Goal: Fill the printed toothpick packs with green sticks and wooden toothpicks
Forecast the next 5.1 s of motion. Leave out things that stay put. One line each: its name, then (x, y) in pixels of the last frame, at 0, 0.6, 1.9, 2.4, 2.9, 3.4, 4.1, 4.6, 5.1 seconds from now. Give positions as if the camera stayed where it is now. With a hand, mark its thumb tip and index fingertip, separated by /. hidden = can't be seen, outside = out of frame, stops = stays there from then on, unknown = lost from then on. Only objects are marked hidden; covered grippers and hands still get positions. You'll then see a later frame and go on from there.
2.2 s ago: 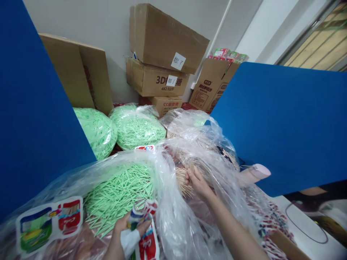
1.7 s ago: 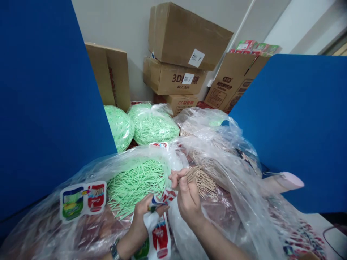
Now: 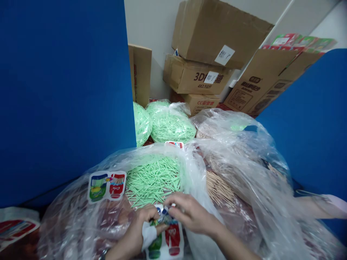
printed green and red toothpick pack: (162, 216) (170, 223) (170, 225) (168, 216) (165, 211) (153, 194) (160, 176) (151, 180) (152, 182)
bunch of green sticks: hidden hidden hidden (177, 172) (179, 172) (175, 191) (173, 220) (175, 187) (183, 190)
left hand: (164, 224)/(154, 229) (169, 232)/(157, 233) (168, 234)/(155, 237) (166, 225)/(155, 228) (164, 217)/(153, 223) (153, 203)/(153, 202) (162, 180)/(161, 182) (154, 187)/(154, 187) (153, 192)/(150, 195)
right hand: (169, 204)/(165, 203) (186, 179)/(180, 178) (178, 178)/(178, 180) (175, 169)/(173, 174) (177, 164)/(176, 170) (170, 185)/(173, 191) (162, 207)/(163, 215) (173, 184)/(171, 182) (178, 179)/(177, 183)

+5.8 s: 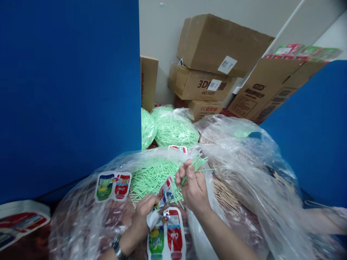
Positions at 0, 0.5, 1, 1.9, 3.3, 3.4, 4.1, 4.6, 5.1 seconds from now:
printed green and red toothpick pack: (165, 194) (163, 194) (165, 190) (164, 188) (164, 189) (162, 191) (115, 196) (114, 190) (112, 192)
bunch of green sticks: (194, 167) (181, 179) hidden hidden hidden hidden hidden hidden hidden
left hand: (163, 206)/(158, 212) (165, 204)/(161, 211) (162, 203)/(162, 208) (163, 199)/(163, 204) (163, 200)/(161, 188) (163, 197)/(158, 193) (114, 197)/(114, 193) (109, 185)/(93, 179) (108, 186)/(92, 184)
right hand: (191, 165)/(185, 166) (180, 176)/(172, 183) unknown

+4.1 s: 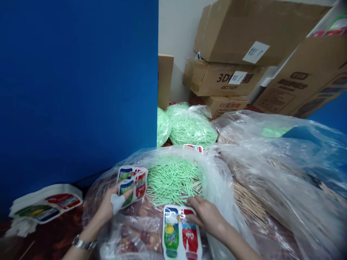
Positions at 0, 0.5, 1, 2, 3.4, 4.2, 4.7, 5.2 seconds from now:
printed green and red toothpick pack: (181, 233) (181, 233) (183, 231) (199, 216) (192, 213) (191, 213) (189, 210) (194, 211)
bunch of wooden toothpicks: hidden hidden hidden hidden hidden (243, 198) (236, 187) (245, 188)
left hand: (132, 190)/(131, 186) (128, 178)/(114, 171) (127, 179)/(113, 175) (199, 221)/(191, 222) (198, 222)/(194, 223) (197, 222)/(193, 220) (195, 221)/(191, 221) (199, 219)/(194, 219)
right hand: (188, 215)/(187, 206) (192, 210)/(194, 211) (195, 202)/(195, 208) (209, 214)/(201, 213) (256, 206)/(255, 210) (249, 197)/(247, 198) (227, 178)/(228, 174) unknown

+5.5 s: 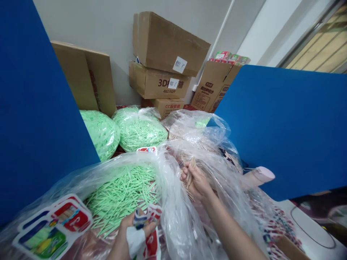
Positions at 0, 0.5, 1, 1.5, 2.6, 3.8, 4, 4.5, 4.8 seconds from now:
printed green and red toothpick pack: (145, 219) (146, 211) (141, 208) (129, 236) (147, 249) (148, 250) (143, 244) (141, 245) (142, 247)
bunch of wooden toothpicks: (190, 175) (168, 182) (150, 199) hidden hidden hidden hidden hidden hidden
left hand: (154, 221)/(145, 226) (152, 215)/(142, 222) (145, 210)/(139, 217) (135, 240)/(132, 243) outside outside (142, 257)/(131, 259) (140, 258)/outside outside
right hand: (190, 164)/(184, 166) (164, 185)/(158, 187) (154, 199)/(152, 176) (125, 233)/(141, 228) (169, 180)/(164, 179) (157, 183)/(154, 183) (146, 184)/(148, 188) (149, 193)/(152, 195) (154, 189)/(153, 188)

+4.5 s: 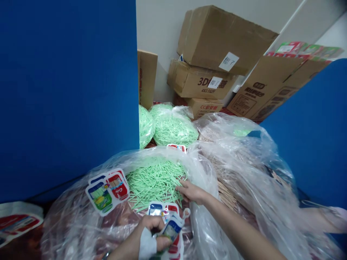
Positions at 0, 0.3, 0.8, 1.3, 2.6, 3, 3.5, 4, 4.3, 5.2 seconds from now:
printed green and red toothpick pack: (171, 231) (172, 234) (175, 238) (170, 227) (165, 193) (163, 191) (164, 188) (162, 195) (162, 197) (155, 199)
bunch of green sticks: hidden (179, 185) (178, 184) (182, 178) (195, 169) (188, 174) (175, 184) (166, 189) hidden hidden
left hand: (170, 243)/(158, 240) (170, 247)/(159, 246) (172, 251)/(162, 247) (167, 236)/(156, 235) (162, 205)/(159, 211) (161, 204)/(159, 211) (159, 202)/(160, 208) (161, 202)/(159, 205) (161, 198)/(161, 191) (157, 203)/(153, 207)
right hand: (176, 188)/(178, 191) (180, 185)/(179, 184) (183, 186)/(179, 187) (181, 178)/(182, 183) (186, 171)/(181, 176) (182, 177)/(175, 182) (172, 187)/(166, 182) (172, 188)/(166, 171) (172, 181)/(170, 174) (181, 192)/(176, 190)

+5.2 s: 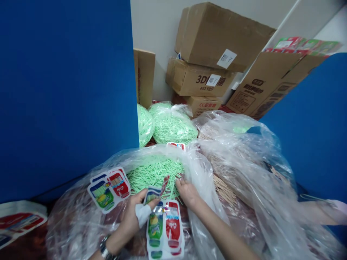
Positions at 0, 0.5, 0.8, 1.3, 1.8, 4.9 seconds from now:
printed green and red toothpick pack: (156, 195) (159, 194) (160, 195) (136, 198) (112, 193) (111, 189)
left hand: (158, 199)/(154, 203) (161, 200)/(152, 208) (159, 202)/(151, 209) (132, 200)/(132, 198) (111, 193)/(90, 185) unknown
right hand: (182, 189)/(176, 187) (182, 181)/(186, 166) (171, 193)/(169, 182) (176, 198)/(168, 187) (169, 214)/(171, 202) (228, 189)/(223, 189)

